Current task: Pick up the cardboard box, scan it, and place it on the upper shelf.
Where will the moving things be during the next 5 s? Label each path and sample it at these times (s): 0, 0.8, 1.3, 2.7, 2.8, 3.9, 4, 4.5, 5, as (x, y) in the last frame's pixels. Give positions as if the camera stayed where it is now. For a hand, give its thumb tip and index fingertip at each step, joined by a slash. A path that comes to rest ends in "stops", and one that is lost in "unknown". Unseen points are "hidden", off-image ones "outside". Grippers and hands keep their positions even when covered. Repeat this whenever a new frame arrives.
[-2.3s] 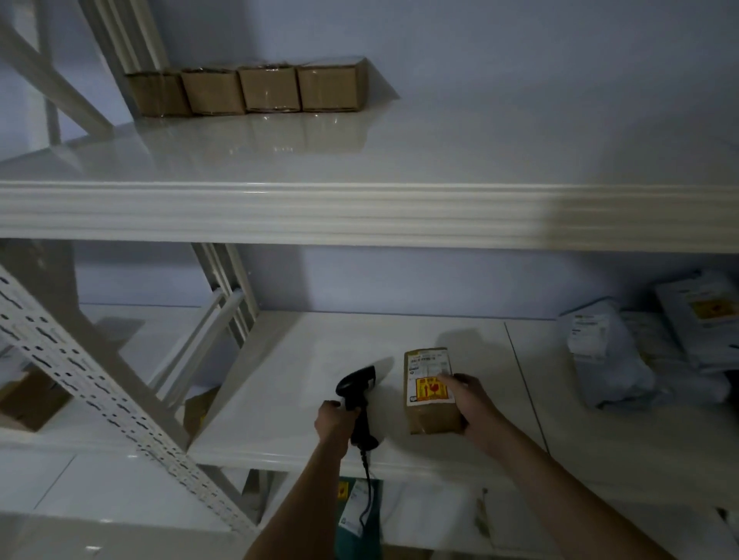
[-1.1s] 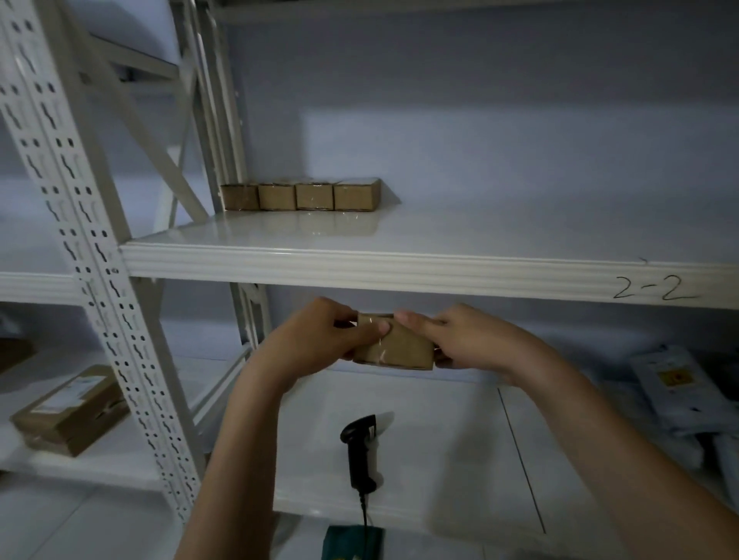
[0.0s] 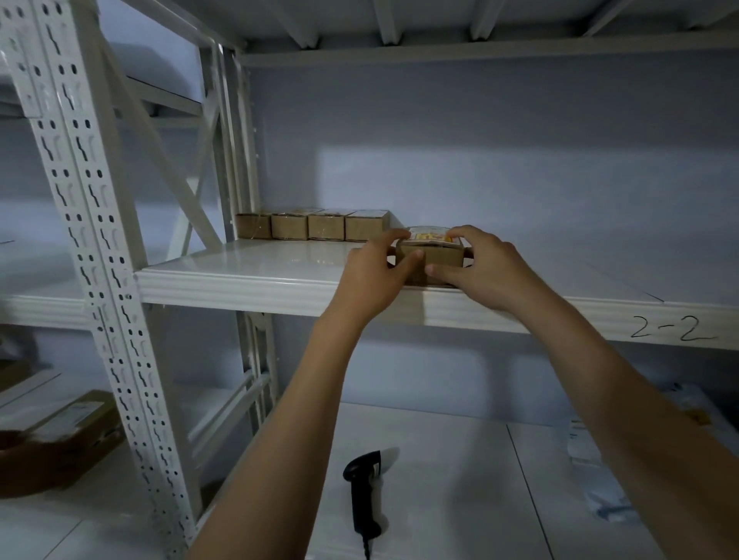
flat cardboard box with yellow sticker: (430, 256) (413, 247) (408, 242) (411, 230) (401, 227) stops
left hand: (419, 248)/(410, 231) (405, 233)/(415, 225) (379, 229)/(395, 218) (402, 231)/(399, 215) (426, 234)/(424, 218) outside outside outside outside
right hand: (425, 266)/(444, 233) (436, 244)/(447, 237) (427, 238)/(437, 225) (423, 225)/(441, 200) (443, 232)/(457, 205) outside outside outside outside

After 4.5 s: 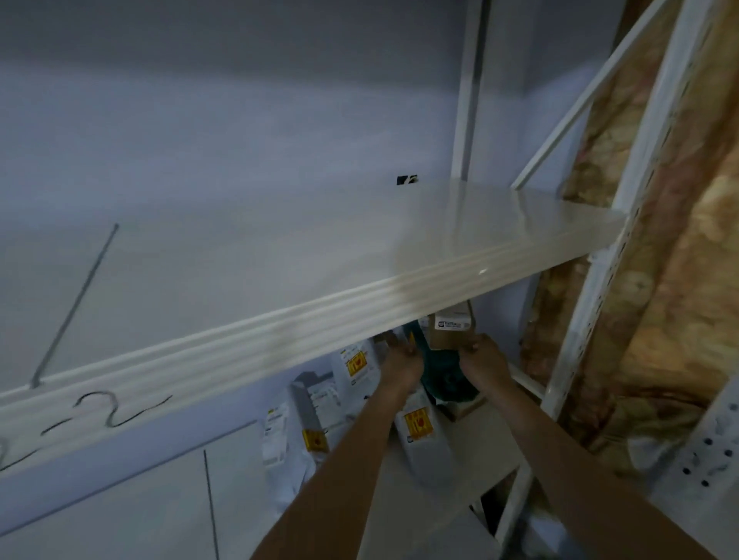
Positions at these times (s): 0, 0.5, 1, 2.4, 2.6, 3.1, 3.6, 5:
taller cardboard box with white label: (451, 324) (457, 321) (434, 336) outside outside outside outside outside
left hand: (413, 353)/(419, 362) (458, 337)/(442, 316) (418, 327)/(413, 325) outside outside outside outside outside
right hand: (463, 348)/(465, 353) (469, 323)/(468, 322) (441, 319)/(440, 318) outside outside/(38, 553) outside/(8, 558) outside outside

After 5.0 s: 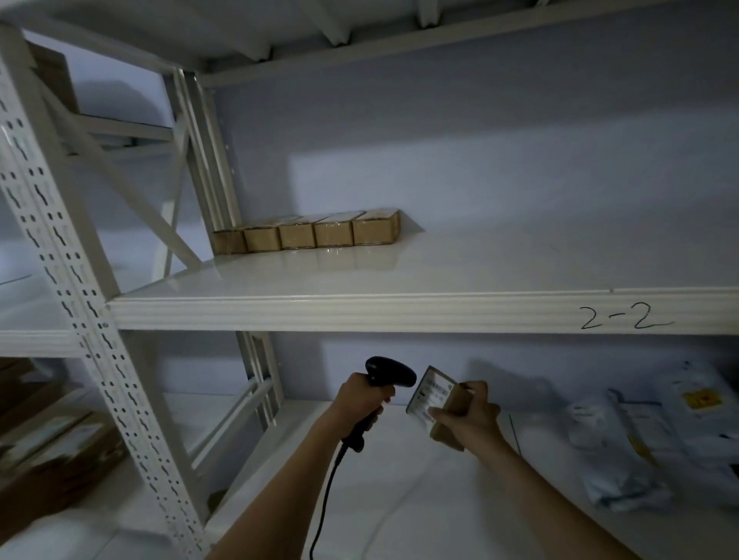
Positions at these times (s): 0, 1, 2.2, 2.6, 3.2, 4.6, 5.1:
taller cardboard box with white label: (440, 406) (426, 408) (418, 437) (412, 446) (406, 446) (381, 398) (361, 372)
black handheld barcode scanner: (372, 398) (354, 414) (335, 462) (342, 464) (350, 478) (317, 492) (317, 492)
left hand: (391, 393)/(386, 402) (374, 411)/(369, 416) (349, 461)/(344, 459) (350, 464)/(344, 473) (356, 477)/(348, 488) (370, 386)/(362, 380) (346, 345)/(332, 363)
right hand: (432, 412)/(459, 392) (424, 419)/(443, 392) (417, 425)/(449, 414) (410, 432)/(424, 450) (410, 429)/(416, 447) (364, 371)/(391, 389) (342, 321)/(399, 345)

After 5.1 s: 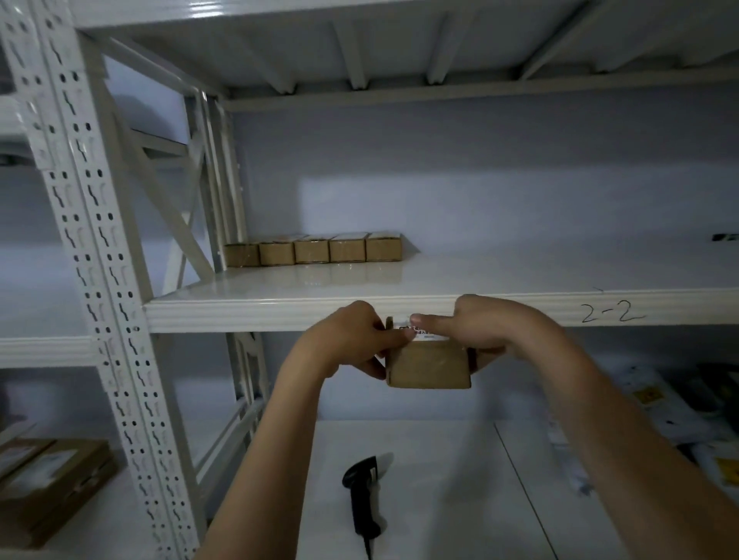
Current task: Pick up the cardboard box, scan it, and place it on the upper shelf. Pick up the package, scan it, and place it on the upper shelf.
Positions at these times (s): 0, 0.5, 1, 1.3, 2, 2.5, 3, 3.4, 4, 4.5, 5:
taller cardboard box with white label: (427, 354) (434, 272) (432, 261) (426, 258) (423, 251) (421, 248) (417, 244) (424, 242) (414, 239) stops
left hand: (415, 331)/(393, 351) (426, 261)/(404, 228) (423, 258)/(406, 253) (396, 248)/(406, 225) (393, 245)/(408, 224) (398, 240)/(409, 223) (406, 238)/(409, 226) (418, 232)/(411, 212) (558, 246)/(551, 227) outside outside
right hand: (411, 311)/(461, 330) (422, 264)/(456, 235) (437, 262)/(455, 227) (438, 246)/(442, 235) (438, 243)/(436, 236) (436, 242)/(433, 232) (425, 252)/(431, 214) (435, 233)/(443, 207) (577, 238)/(579, 223) outside outside

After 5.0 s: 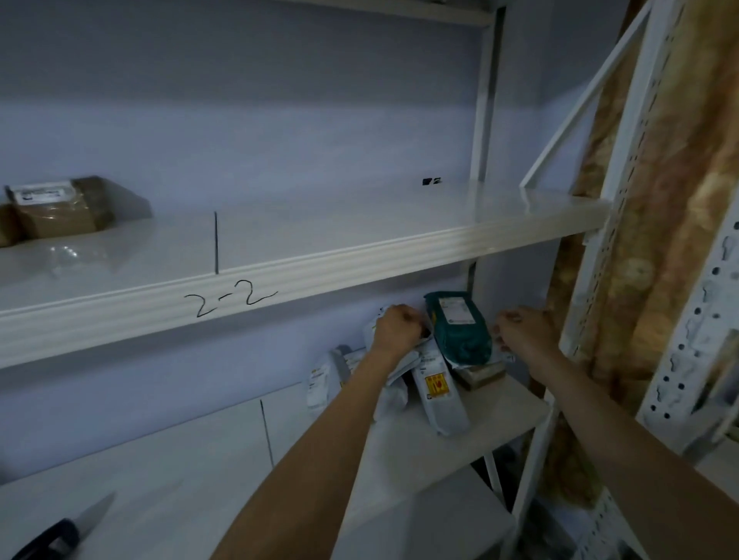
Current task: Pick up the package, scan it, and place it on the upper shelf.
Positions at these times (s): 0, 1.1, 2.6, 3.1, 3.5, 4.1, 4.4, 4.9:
black handheld barcode scanner: (48, 543) (48, 543) (48, 543) (48, 543) outside outside outside (40, 537)
gray mailer package with yellow sticker: (387, 343) (390, 344) (270, 421) (136, 482) (116, 470) (121, 472) (113, 492) (134, 490)
left hand: (414, 324)/(423, 329) (381, 344)/(376, 353) (266, 429)/(259, 430) (116, 497)/(122, 499) (39, 531)/(31, 549) outside outside (45, 515)/(34, 531)
right hand: (496, 316)/(492, 318) (402, 336)/(407, 338) (270, 432)/(267, 422) (136, 502)/(137, 479) (108, 490)/(117, 472) (121, 465)/(128, 473) (116, 500)/(125, 497) (124, 523)/(166, 481)

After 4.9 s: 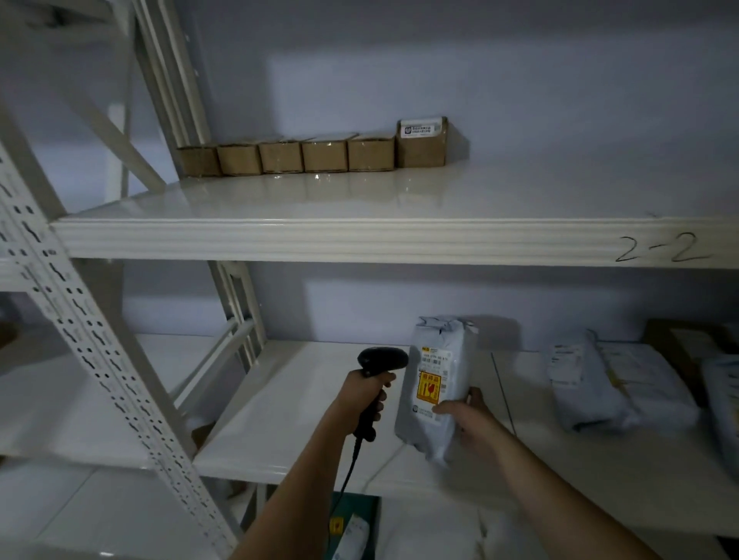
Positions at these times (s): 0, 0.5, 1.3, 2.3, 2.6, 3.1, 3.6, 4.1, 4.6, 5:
black handheld barcode scanner: (373, 390) (401, 369) (396, 378) (347, 415) (339, 423) (354, 444) (354, 444) (354, 444) (354, 444) hidden
gray mailer package with yellow sticker: (435, 388) (461, 370) (453, 374) (423, 387) (414, 391) (416, 388) (456, 403) (604, 418) outside (623, 152)
left hand: (393, 379)/(387, 386) (422, 365)/(422, 369) (415, 372)/(414, 376) (354, 416)/(349, 426) (346, 426)/(340, 435) (340, 380)/(349, 382) (420, 391)/(431, 386) (538, 341)/(543, 366) outside/(638, 59) (642, 128)/(541, 130)
right hand: (429, 410)/(450, 392) (454, 396)/(453, 372) (448, 401)/(449, 375) (429, 385)/(426, 389) (416, 391)/(418, 392) (427, 377)/(452, 369) (477, 380)/(462, 386) (646, 448)/(597, 366) outside (629, 159)/(642, 98)

